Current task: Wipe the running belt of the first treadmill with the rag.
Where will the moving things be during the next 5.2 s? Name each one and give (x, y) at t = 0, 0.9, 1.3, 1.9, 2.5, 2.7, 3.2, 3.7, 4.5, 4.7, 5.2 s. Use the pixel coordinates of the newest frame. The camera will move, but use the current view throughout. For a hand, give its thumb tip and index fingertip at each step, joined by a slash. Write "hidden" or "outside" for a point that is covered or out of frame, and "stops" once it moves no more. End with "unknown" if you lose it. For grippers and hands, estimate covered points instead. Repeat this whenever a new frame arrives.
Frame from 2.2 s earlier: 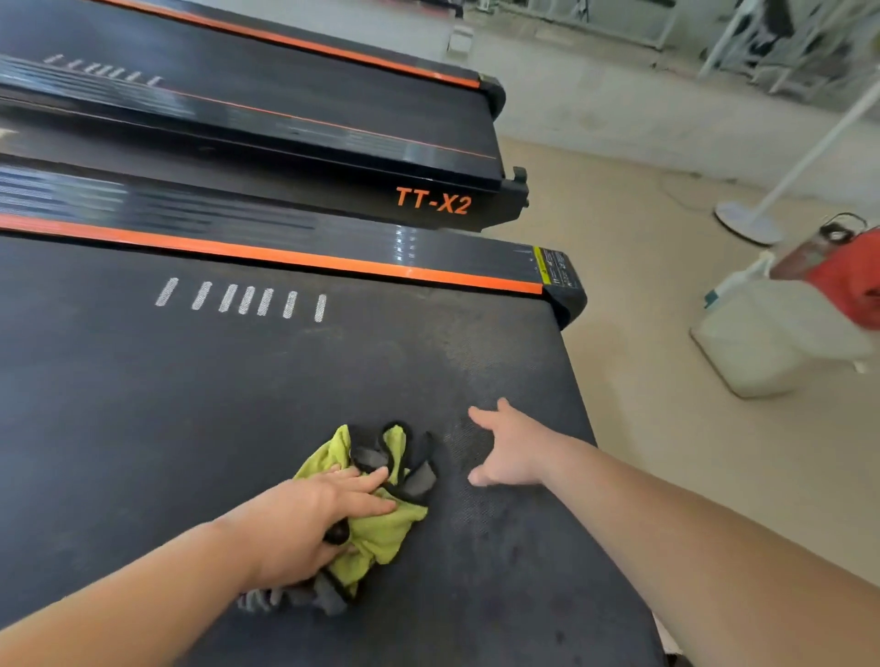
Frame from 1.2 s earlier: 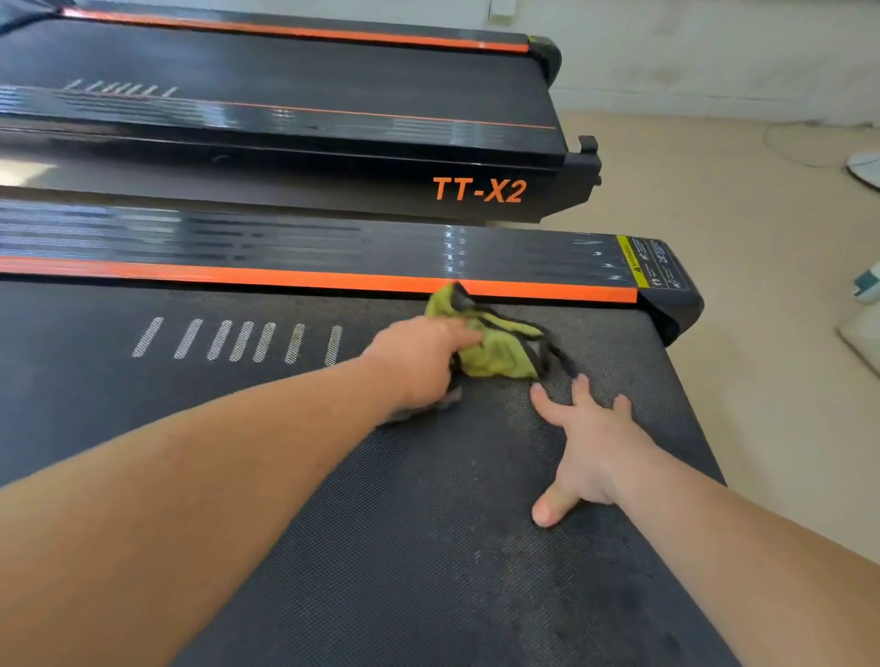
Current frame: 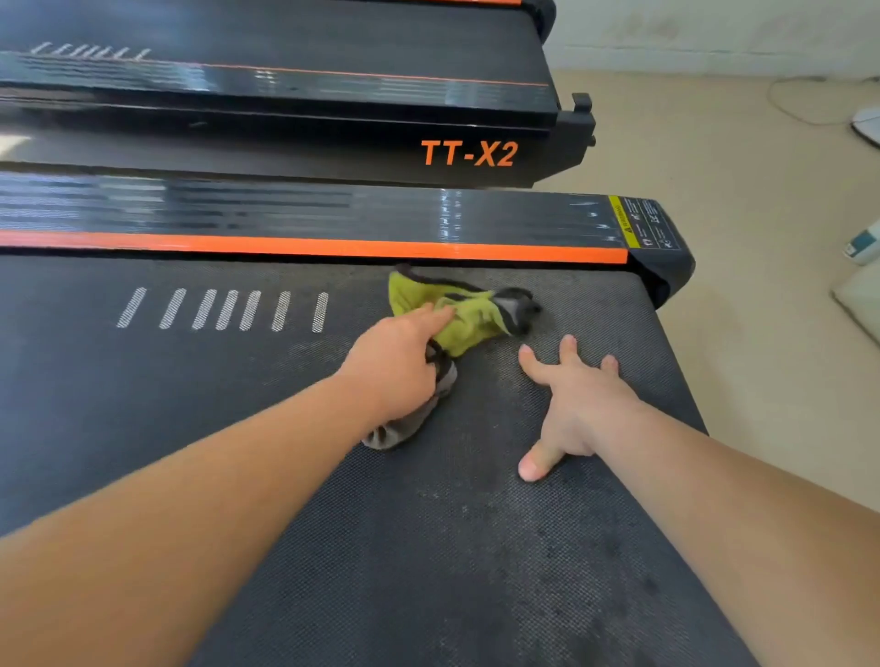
green and gray rag: (443, 337) (490, 435) (551, 565) outside outside outside outside outside outside outside outside
left hand: (429, 359)/(456, 301) (501, 492)/(538, 417) (546, 646)/(599, 559) outside/(499, 639) outside outside outside outside outside outside outside
right hand: (519, 476)/(521, 348) (543, 447)/(522, 343) (612, 650)/(617, 453) outside/(687, 583) outside/(689, 587) outside/(689, 589) outside/(691, 590) outside/(685, 584) outside outside outside

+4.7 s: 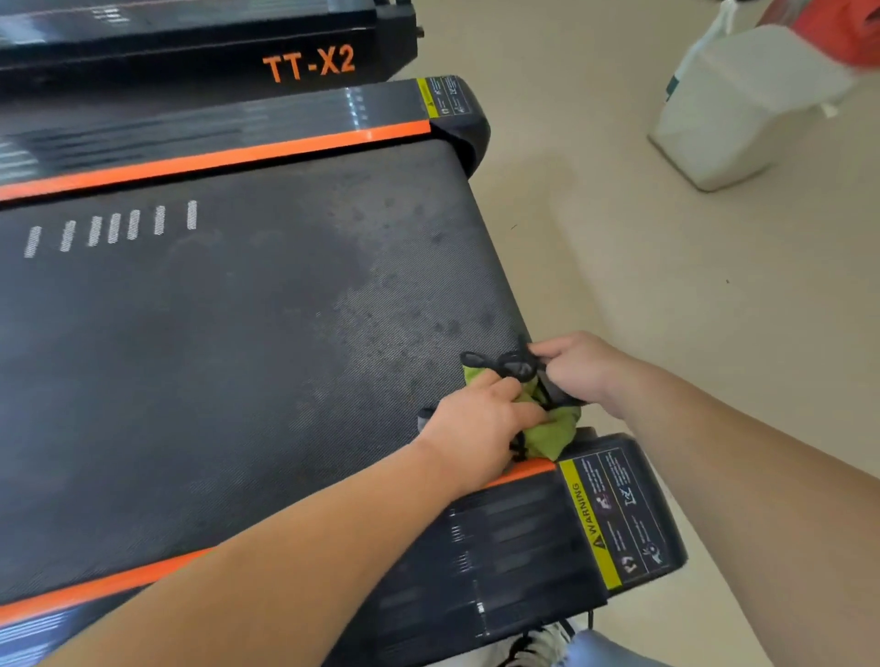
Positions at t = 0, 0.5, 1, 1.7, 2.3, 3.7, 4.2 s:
green and gray rag: (520, 410) (507, 411) (398, 440) (368, 410) (374, 390) (452, 352) (498, 333)
left hand: (513, 434)/(546, 416) (485, 438)/(514, 423) (352, 463)/(392, 443) (339, 426)/(353, 393) (382, 434)/(412, 357) (414, 369)/(459, 329) (486, 353)/(516, 312)
right hand: (551, 376)/(513, 361) (554, 369)/(515, 349) (555, 368)/(520, 348) (540, 367)/(523, 345) (513, 392)/(531, 358) (526, 389)/(530, 368) (573, 363)/(559, 378)

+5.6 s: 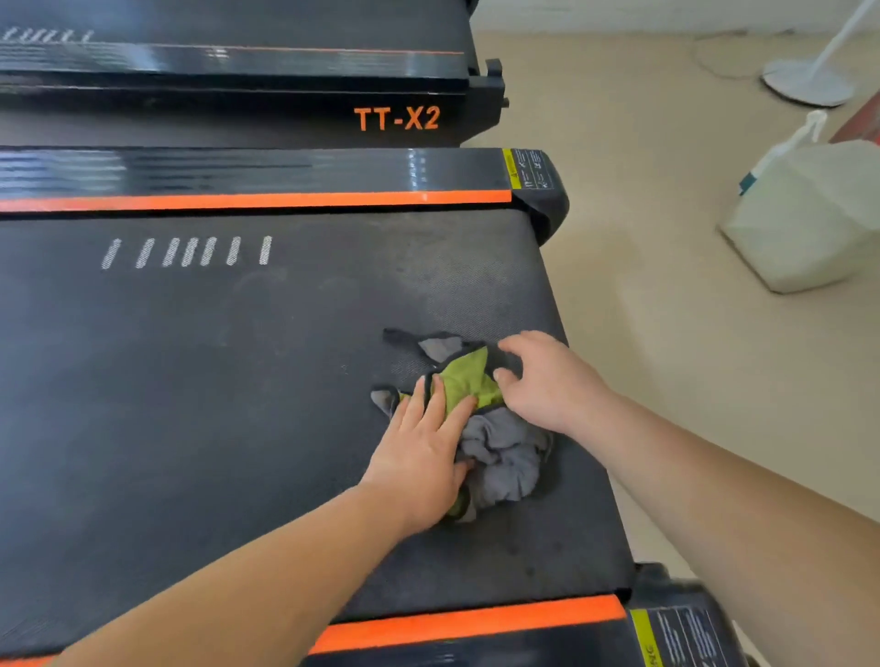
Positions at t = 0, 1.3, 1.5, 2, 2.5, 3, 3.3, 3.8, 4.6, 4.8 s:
green and gray rag: (467, 424) (486, 319) (475, 314) (411, 247) (479, 231) (422, 238) (488, 246) (488, 249) (493, 217) (459, 229)
left hand: (470, 451)/(469, 384) (524, 325)/(461, 288) (489, 328)/(456, 282) (415, 251)/(392, 217) (465, 243)/(466, 238) (402, 256)/(412, 243) (476, 274)/(480, 261) (472, 280)/(481, 258) (492, 247)/(491, 232) (435, 244)/(438, 233)
right hand: (498, 369)/(500, 341) (524, 219)/(520, 160) (497, 210)/(510, 163) (488, 197)/(501, 159) stops

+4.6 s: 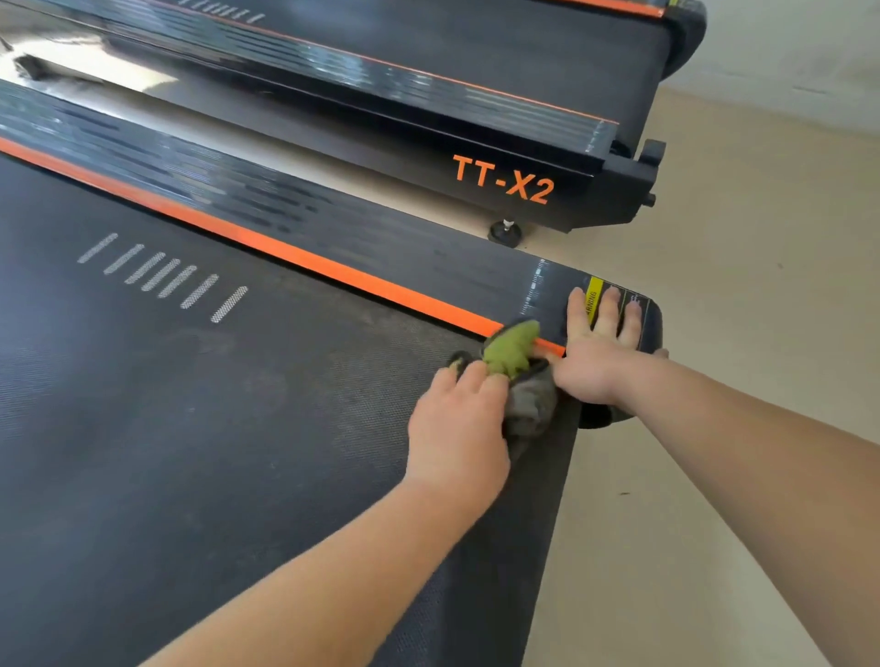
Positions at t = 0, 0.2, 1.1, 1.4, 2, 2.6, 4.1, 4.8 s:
green and gray rag: (512, 385) (461, 377) (428, 474) (418, 461) (451, 530) (392, 381) (480, 373) (398, 478)
left hand: (491, 427)/(499, 406) (413, 388)/(432, 369) (386, 530)/(404, 487) (382, 493)/(398, 465) outside/(310, 473) outside/(307, 468) (306, 666)/(307, 464) outside/(305, 470)
right hand: (540, 353)/(576, 293) (535, 353)/(575, 293) (525, 348)/(578, 290) (532, 408)/(558, 369) (430, 565)/(450, 483) (348, 391)/(369, 364) (471, 412)/(503, 384) (361, 563)/(405, 472)

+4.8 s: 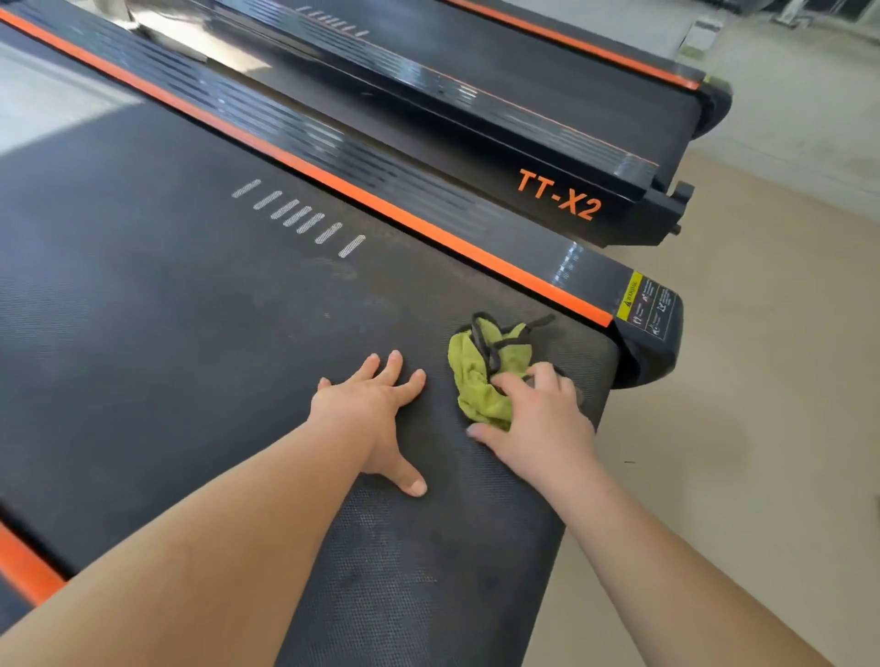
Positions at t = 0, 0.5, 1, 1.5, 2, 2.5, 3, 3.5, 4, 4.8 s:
green and gray rag: (495, 374) (417, 529) (329, 586) outside (444, 563) (578, 519) (595, 404) (603, 425) (608, 360) (571, 477)
left hand: (426, 489)/(422, 363) (372, 522)/(387, 448) (272, 591)/(279, 489) (290, 585)/(350, 519) (357, 613)/(383, 568) (513, 539)/(502, 431) (502, 531)/(495, 411) (504, 529)/(495, 410) (500, 529)/(493, 410) (475, 610)/(458, 508)
right hand: (464, 427)/(496, 374) (379, 602)/(403, 579) outside/(326, 648) outside (409, 629)/(438, 611) (573, 497)/(577, 499) (590, 387)/(604, 382) (595, 422)/(605, 419) (614, 359)/(625, 362) (565, 484)/(582, 476)

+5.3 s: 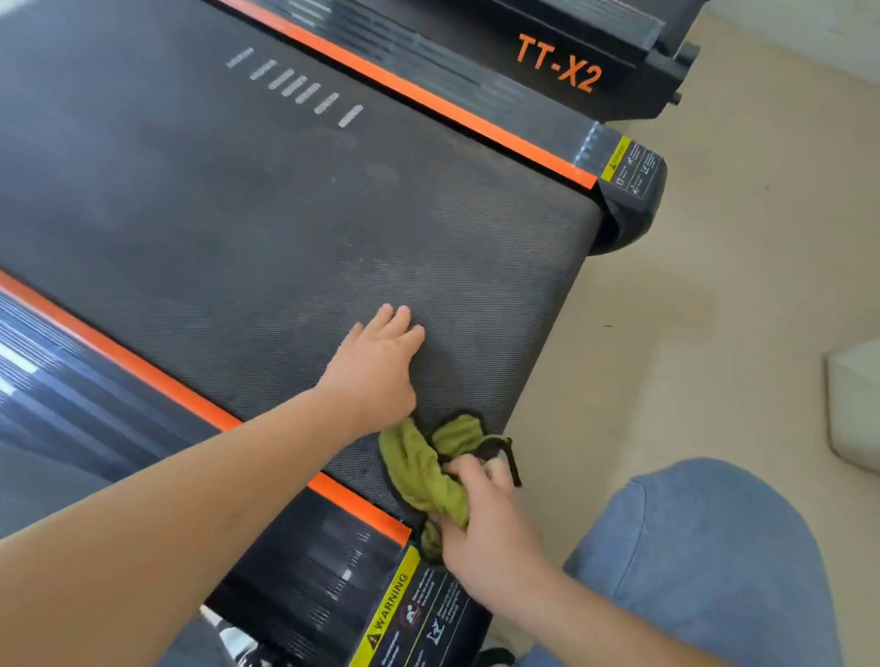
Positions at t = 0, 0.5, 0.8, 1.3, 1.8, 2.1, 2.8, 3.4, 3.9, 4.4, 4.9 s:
green and gray rag: (440, 474) (449, 412) (457, 392) (430, 447) (509, 276) (504, 266) (470, 213) (519, 253) (561, 333) (477, 379) hidden
left hand: (399, 376)/(418, 329) (387, 405)/(403, 349) (367, 398)/(404, 348) (368, 332)/(398, 313) (474, 331)/(438, 246) (470, 339)/(436, 244) (472, 333)/(439, 239) (472, 333)/(437, 242) (474, 336)/(436, 243) (398, 296)/(404, 266) unknown
right hand: (434, 507)/(440, 480) (440, 461)/(450, 428) (461, 393)/(473, 377) (418, 451)/(438, 438) (499, 309)/(504, 290) (519, 295)/(511, 268) (505, 232)/(491, 212) (556, 269)/(541, 247) (547, 331)/(553, 329) (456, 351)/(466, 350) unknown

